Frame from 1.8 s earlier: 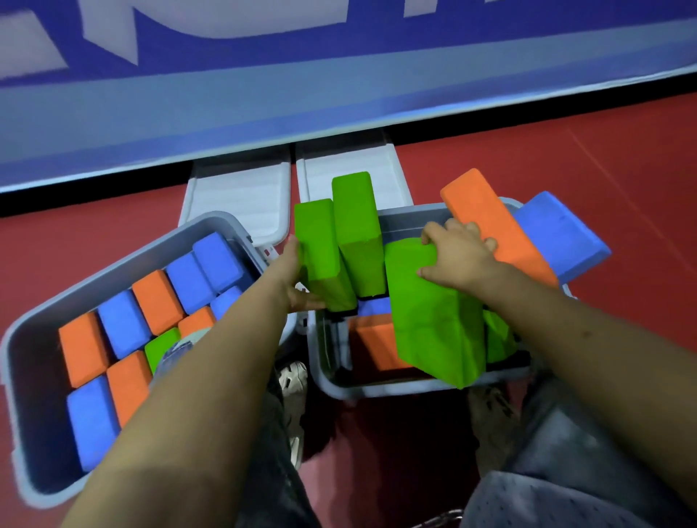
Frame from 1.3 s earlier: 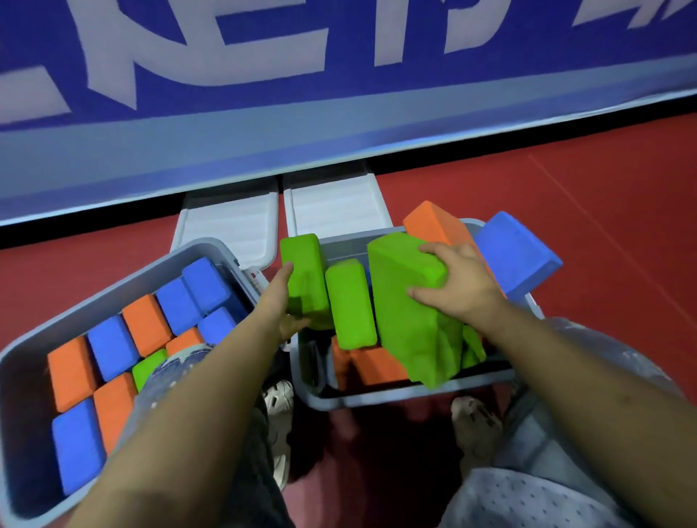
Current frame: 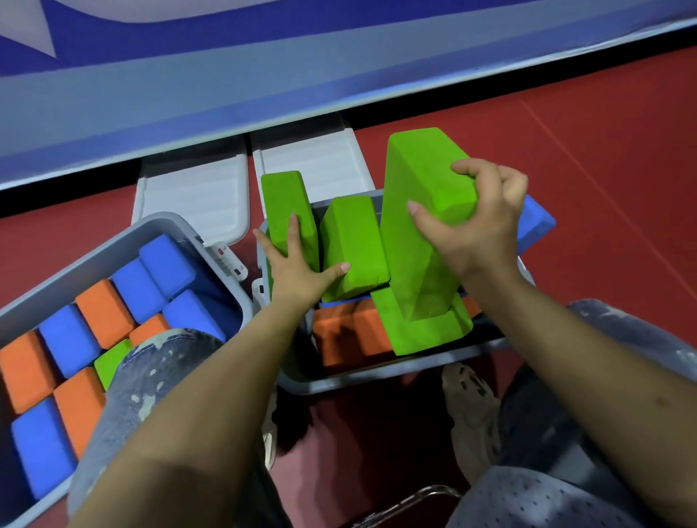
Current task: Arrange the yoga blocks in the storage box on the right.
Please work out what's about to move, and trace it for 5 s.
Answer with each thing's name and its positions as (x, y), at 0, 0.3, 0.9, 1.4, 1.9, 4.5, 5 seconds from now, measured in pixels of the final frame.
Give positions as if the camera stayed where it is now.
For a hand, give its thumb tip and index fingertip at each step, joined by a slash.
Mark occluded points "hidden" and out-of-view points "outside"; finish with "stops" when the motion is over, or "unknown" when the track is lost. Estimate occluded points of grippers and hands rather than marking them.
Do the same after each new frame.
green yoga block: (289, 212) (299, 214) (286, 196) (284, 188) (283, 192) (272, 248) (272, 248)
green yoga block: (354, 246) (355, 244) (335, 222) (336, 215) (331, 219) (343, 274) (345, 270)
green yoga block: (423, 218) (416, 220) (409, 181) (406, 159) (397, 181) (307, 187) (307, 187)
left hand: (348, 265)/(295, 212) (359, 285)/(312, 217) (332, 225)/(295, 198) (330, 212)/(308, 182) (325, 219)/(296, 197) unknown
right hand: (412, 202)/(450, 169) (398, 193)/(431, 165) (400, 178)/(435, 139) (398, 163)/(434, 121) (391, 198)/(421, 129) (384, 332)/(366, 302) (370, 295)/(354, 262)

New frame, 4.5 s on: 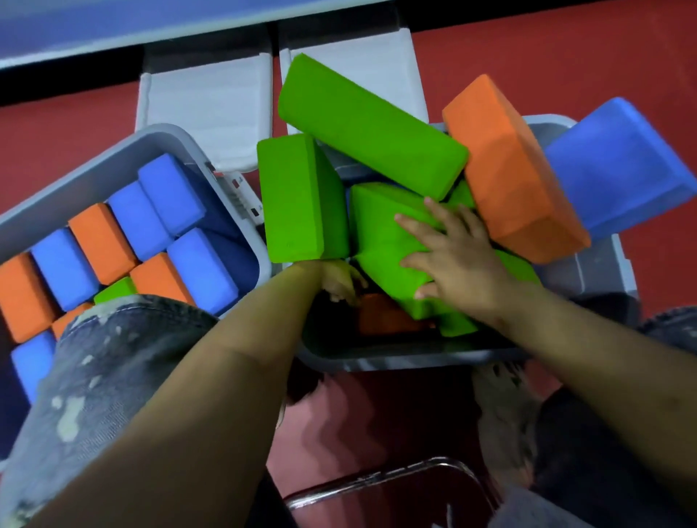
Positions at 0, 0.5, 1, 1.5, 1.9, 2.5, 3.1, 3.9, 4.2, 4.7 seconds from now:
green yoga block: (302, 198) (302, 198) (302, 198) (302, 198) (302, 198) (302, 198) (307, 219) (310, 179) (307, 170) (306, 156)
green yoga block: (390, 240) (394, 235) (398, 215) (403, 225) (403, 213) (431, 227) (398, 296) stops
orange yoga block: (390, 316) (387, 317) (397, 311) (420, 339) (415, 399) (349, 449) (373, 377) (391, 359) (335, 361) (300, 359)
right hand: (431, 319)/(414, 279) (422, 271)/(407, 226) (423, 236)/(414, 194) (416, 243)/(406, 207) (392, 268)/(387, 190) (394, 323)/(364, 228) (428, 355)/(439, 224) (426, 333)/(521, 234) (379, 324)/(467, 221) (331, 340)/(386, 263)

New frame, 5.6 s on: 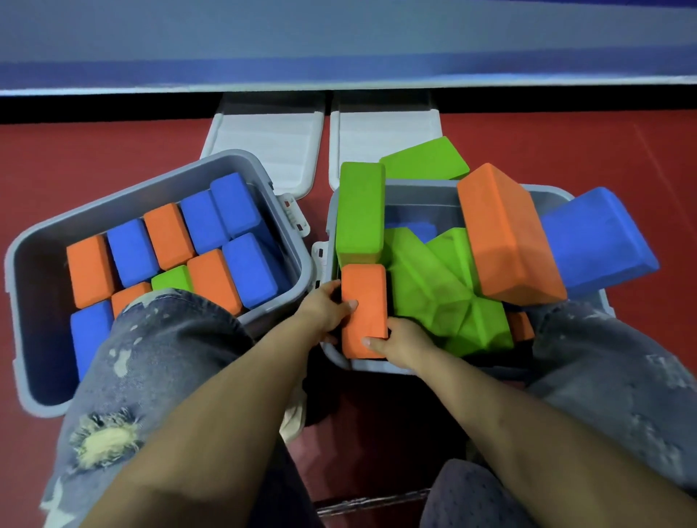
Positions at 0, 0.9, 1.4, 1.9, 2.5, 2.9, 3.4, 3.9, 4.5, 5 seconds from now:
green yoga block: (425, 283) (426, 299) (426, 280) (469, 296) (417, 312) (417, 316) (442, 333) (433, 318) stops
green yoga block: (474, 305) (474, 305) (474, 305) (474, 305) (474, 305) (474, 305) (544, 324) (535, 309) (537, 320) (589, 313)
orange yoga block: (509, 235) (509, 235) (509, 235) (509, 235) (509, 235) (509, 235) (509, 235) (518, 239) (515, 206) (425, 157)
orange yoga block: (364, 310) (368, 313) (371, 299) (372, 297) (372, 308) (372, 311) (380, 312) stops
left hand: (358, 301)/(340, 281) (366, 302)/(343, 287) (392, 342)/(359, 276) (393, 336)/(362, 271) (384, 330)/(365, 273) (372, 323)/(363, 274) (435, 299)/(427, 269) (509, 268)/(460, 262) (507, 206)/(458, 184) (395, 179)/(359, 164)
right hand: (361, 342)/(370, 329) (437, 313)/(460, 284) (402, 308)/(465, 266) (457, 273)/(488, 224) (406, 316)/(422, 265) (408, 320)/(420, 269) (489, 351)/(505, 330) (467, 350)/(507, 306) (477, 325)/(502, 285) (530, 258)/(565, 222)

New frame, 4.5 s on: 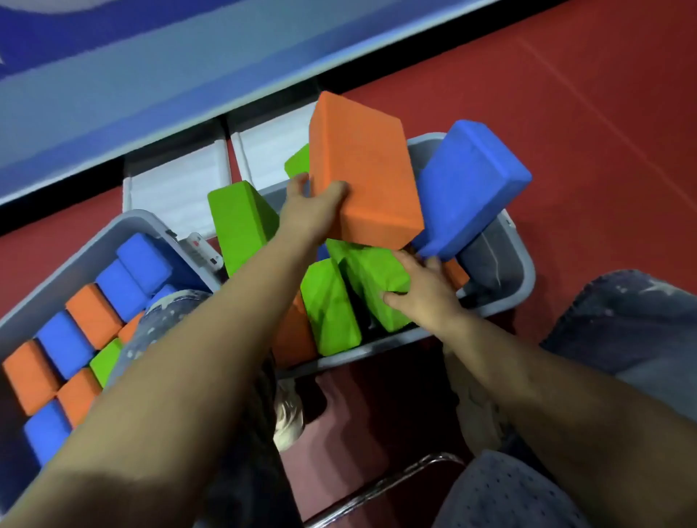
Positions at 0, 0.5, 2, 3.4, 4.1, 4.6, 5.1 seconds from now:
green yoga block: (376, 281) (368, 266) (369, 292) stops
orange yoga block: (365, 172) (237, 165) (272, 173) (294, 184) (260, 201) stops
blue yoga block: (470, 187) (470, 187) (470, 187) (352, 151) (357, 182) (356, 185) (360, 188)
orange yoga block: (454, 273) (454, 273) (397, 265) (405, 256) (419, 260) (424, 245) (431, 228)
left hand: (345, 179)/(307, 172) (205, 199)/(179, 196) (223, 193)/(221, 188) (282, 188)/(248, 182) (364, 206)/(354, 195) (364, 196)/(337, 152) (375, 204)/(354, 150)
right hand: (382, 294)/(395, 247) (369, 222)/(392, 175) (422, 266)/(438, 261) (390, 194)/(403, 136) (440, 262)/(458, 258) unknown

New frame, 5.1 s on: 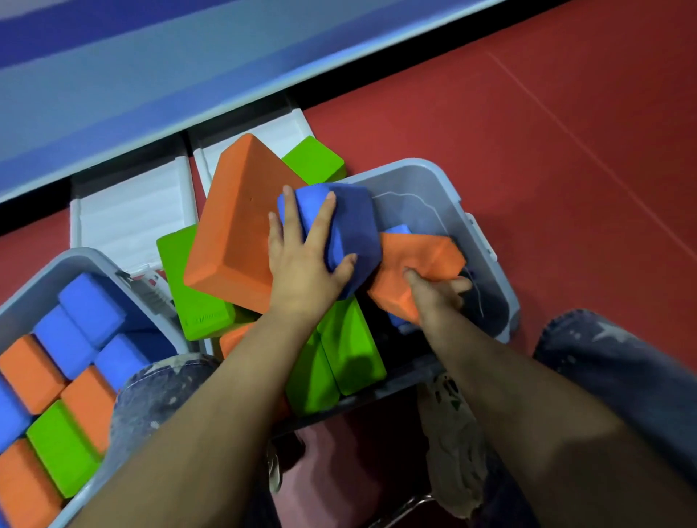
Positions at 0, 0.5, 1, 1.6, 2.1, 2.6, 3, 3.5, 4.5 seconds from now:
blue yoga block: (335, 234) (312, 217) (297, 214) (307, 222) (316, 229) (321, 228) (305, 230) (302, 230) (291, 231)
orange yoga block: (414, 270) (399, 283) (398, 304) (388, 311) (395, 316) (395, 316) (395, 316) (395, 316) (400, 300)
blue yoga block: (401, 278) (401, 278) (401, 278) (401, 278) (412, 244) (413, 239) (406, 251) (413, 239) (438, 283)
left hand: (352, 251)/(327, 192) (339, 243)/(314, 189) (319, 232)/(290, 183) (326, 239)/(300, 193) (329, 244)/(297, 204) (326, 250)/(297, 208) (312, 245)/(280, 206) (320, 247)/(292, 202) (306, 245)/(274, 200)
right hand: (389, 262)/(431, 273) (392, 277)/(431, 224) (384, 314)/(414, 253) (389, 287)/(402, 287) (423, 275)/(418, 283) (421, 281)/(416, 288) (406, 272)/(411, 291) (400, 251)/(443, 227) (393, 298)/(405, 260)

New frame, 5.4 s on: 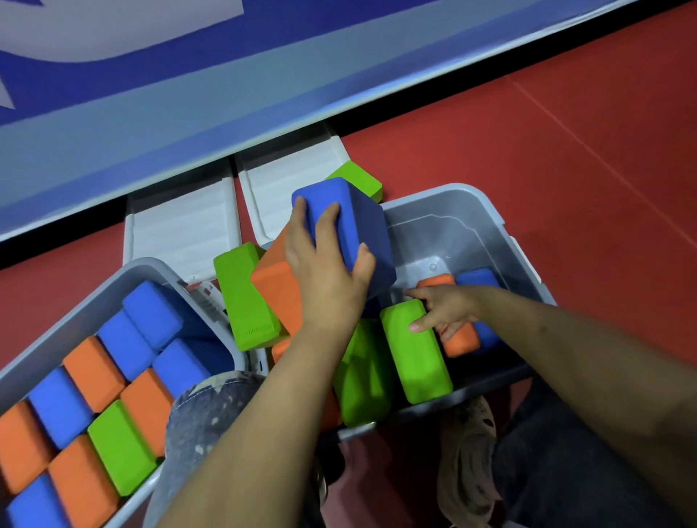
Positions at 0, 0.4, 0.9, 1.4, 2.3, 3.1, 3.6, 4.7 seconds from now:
orange yoga block: (279, 283) (279, 283) (299, 266) (319, 270) (386, 260) (406, 238) (414, 218) (420, 242)
blue yoga block: (346, 234) (353, 246) (381, 241) (452, 182) (471, 217) (446, 233) (451, 218) (451, 218)
left hand: (364, 246)/(335, 208) (378, 255)/(345, 219) (347, 240)/(359, 245) (321, 279)/(281, 242) (386, 235)/(335, 206) (428, 190)/(390, 169) (417, 183)/(377, 171) (418, 226)/(397, 218)
right hand: (409, 332)/(403, 294) (390, 321)/(401, 244) (384, 265)/(417, 186) (483, 208)/(505, 136) (489, 237)/(519, 174) (461, 266)/(489, 213) (425, 201)/(426, 179) (430, 232)/(450, 211)

